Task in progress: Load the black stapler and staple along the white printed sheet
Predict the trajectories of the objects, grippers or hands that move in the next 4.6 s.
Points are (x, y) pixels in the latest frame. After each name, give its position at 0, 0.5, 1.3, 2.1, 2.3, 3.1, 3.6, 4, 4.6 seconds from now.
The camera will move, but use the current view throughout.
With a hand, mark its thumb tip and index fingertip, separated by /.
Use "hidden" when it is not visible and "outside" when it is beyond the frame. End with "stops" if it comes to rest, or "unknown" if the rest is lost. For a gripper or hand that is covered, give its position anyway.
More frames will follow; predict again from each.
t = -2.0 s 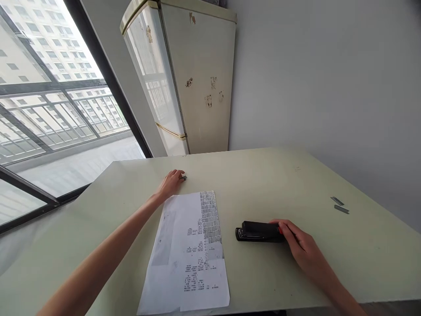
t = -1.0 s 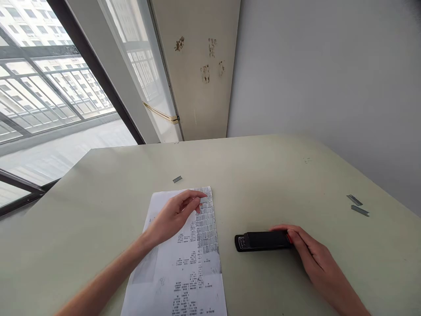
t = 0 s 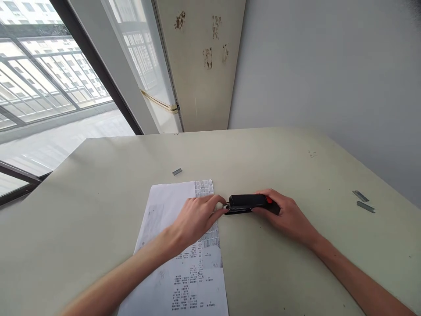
strip of staples: hidden (184, 207) (179, 214) (179, 208) (182, 208) (214, 205) (214, 205) (214, 206) (217, 212)
left hand: (227, 207)/(225, 205) (203, 199)/(206, 198) (180, 220)/(183, 206) (178, 209)/(182, 207) (183, 209)/(186, 207) (215, 206)/(219, 204) (214, 206)/(218, 203) (216, 206)/(219, 204) (211, 214)/(214, 211)

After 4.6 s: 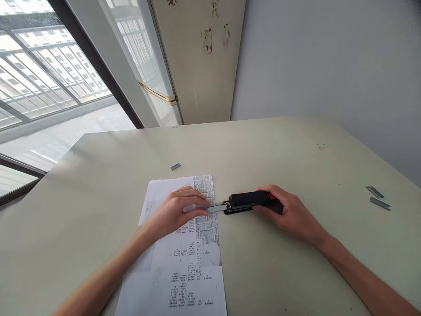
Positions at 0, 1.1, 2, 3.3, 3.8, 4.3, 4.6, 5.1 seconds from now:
black stapler: (253, 201) (252, 202) (253, 202) (256, 214) (244, 219) stops
white printed sheet: (176, 244) (176, 244) (179, 250) (200, 234) stops
left hand: (209, 213)/(213, 209) (217, 216)/(216, 206) (162, 315)/(202, 285) (223, 260)/(237, 230) (226, 260)/(241, 239) stops
right hand: (255, 204)/(253, 196) (257, 206)/(255, 199) (256, 207)/(255, 198) (245, 189)/(238, 186) (211, 194)/(216, 188) (212, 198)/(214, 190) (215, 198)/(215, 189) (217, 196)/(217, 189)

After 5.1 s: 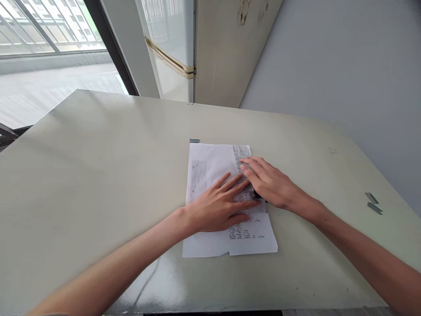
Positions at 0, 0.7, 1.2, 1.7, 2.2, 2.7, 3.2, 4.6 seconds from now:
black stapler: (258, 194) (258, 196) (287, 194) (262, 190) (274, 178) (274, 178) (274, 178) hidden
white printed sheet: (225, 199) (225, 199) (224, 200) (224, 201) (214, 200) (203, 212) (200, 219) (265, 182)
left hand: (249, 218)/(263, 205) (250, 217)/(261, 203) (248, 219)/(249, 210) (248, 218)/(260, 203) (223, 214)/(235, 184) (205, 223)/(212, 191) (203, 230)/(210, 197) (184, 219)/(191, 192)
right hand: (244, 166)/(238, 163) (242, 167)/(238, 162) (238, 172)/(235, 160) (264, 165)/(252, 154) (279, 217)/(270, 206) (261, 204)/(247, 192) (273, 206)/(251, 188) (302, 164)/(296, 163)

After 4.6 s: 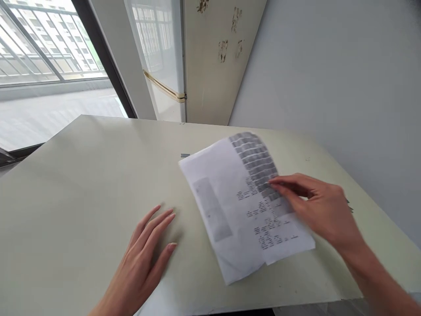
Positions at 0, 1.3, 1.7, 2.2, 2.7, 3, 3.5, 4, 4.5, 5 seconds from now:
black stapler: hidden (254, 190) (248, 189) (248, 187) (247, 188) (246, 189) (245, 196) (244, 191) (236, 196) (243, 190)
white printed sheet: (243, 204) (293, 189) stops
left hand: (170, 244)/(176, 216) (207, 203)/(214, 188) (212, 178)/(211, 178) (206, 175)/(206, 177) (195, 166)/(195, 168) (197, 169)/(197, 171) (202, 172)/(219, 177) (215, 173)/(226, 168) (212, 172)/(219, 169) (214, 177)/(222, 174)
right hand: (274, 186)/(271, 184) (265, 187)/(253, 176) (244, 190)/(238, 183) (262, 164)/(251, 168) (260, 165)/(250, 171) (253, 179)/(245, 180) (248, 196)/(240, 190) (244, 193)/(236, 189) (240, 203)/(227, 198) (246, 195)/(234, 188)

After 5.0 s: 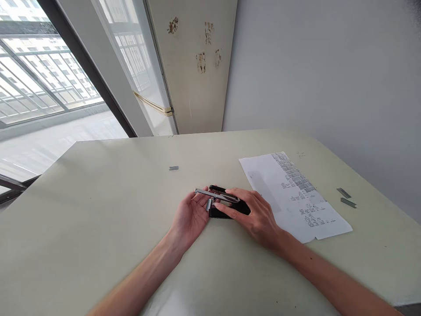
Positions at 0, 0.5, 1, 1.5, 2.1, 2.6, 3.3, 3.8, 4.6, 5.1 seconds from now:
black stapler: (228, 203) (234, 192) (202, 181) (185, 163) stops
strip of staples: (209, 205) (185, 203) (176, 204) (175, 198) (183, 204) (310, 202) (352, 213) stops
left hand: (201, 191)/(208, 186) (196, 200)/(191, 177) (184, 198)/(183, 179) (166, 190)/(170, 184) (169, 187)/(181, 183) (184, 186)/(197, 190) (151, 234)/(160, 235) (156, 240)/(158, 233) (135, 232)/(133, 224) (133, 236)/(132, 228)
right hand: (233, 207)/(216, 203) (233, 201)/(225, 186) (199, 188)/(195, 175) (185, 166)/(184, 158) (180, 209)/(176, 200) (295, 196)/(289, 194) (351, 237)/(344, 218) (343, 238)/(337, 216) (337, 248)/(327, 221) (330, 249)/(322, 223)

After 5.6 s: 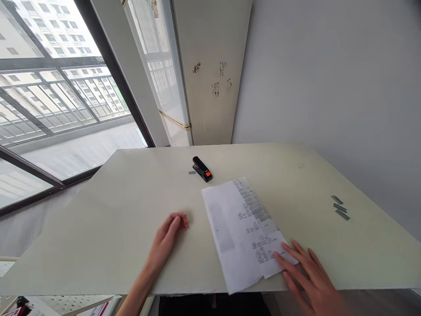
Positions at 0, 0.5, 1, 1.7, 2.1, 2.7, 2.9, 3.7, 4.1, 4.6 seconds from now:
white printed sheet: (243, 229) (208, 237) (188, 230) stops
strip of staples: (192, 172) (192, 172) (192, 172) (192, 172) (192, 172) (192, 172) (192, 172) (190, 180) (188, 186) hidden
left hand: (181, 217)/(185, 217) (194, 230)/(196, 209) (177, 223)/(177, 210) (174, 219)/(176, 210) (173, 219)/(172, 207) (169, 215)/(169, 204) (166, 213)/(166, 204) (192, 178)/(192, 180) (187, 184)/(186, 188) (180, 201)/(183, 210)
right hand: (285, 278)/(274, 255) (233, 204)/(229, 195) (207, 176)/(209, 170) (207, 176)/(207, 169) (225, 188)/(223, 182) (232, 198)/(229, 200) (232, 197)/(229, 200) (230, 197)/(227, 199) (223, 186)/(220, 184) (212, 171)/(215, 167)

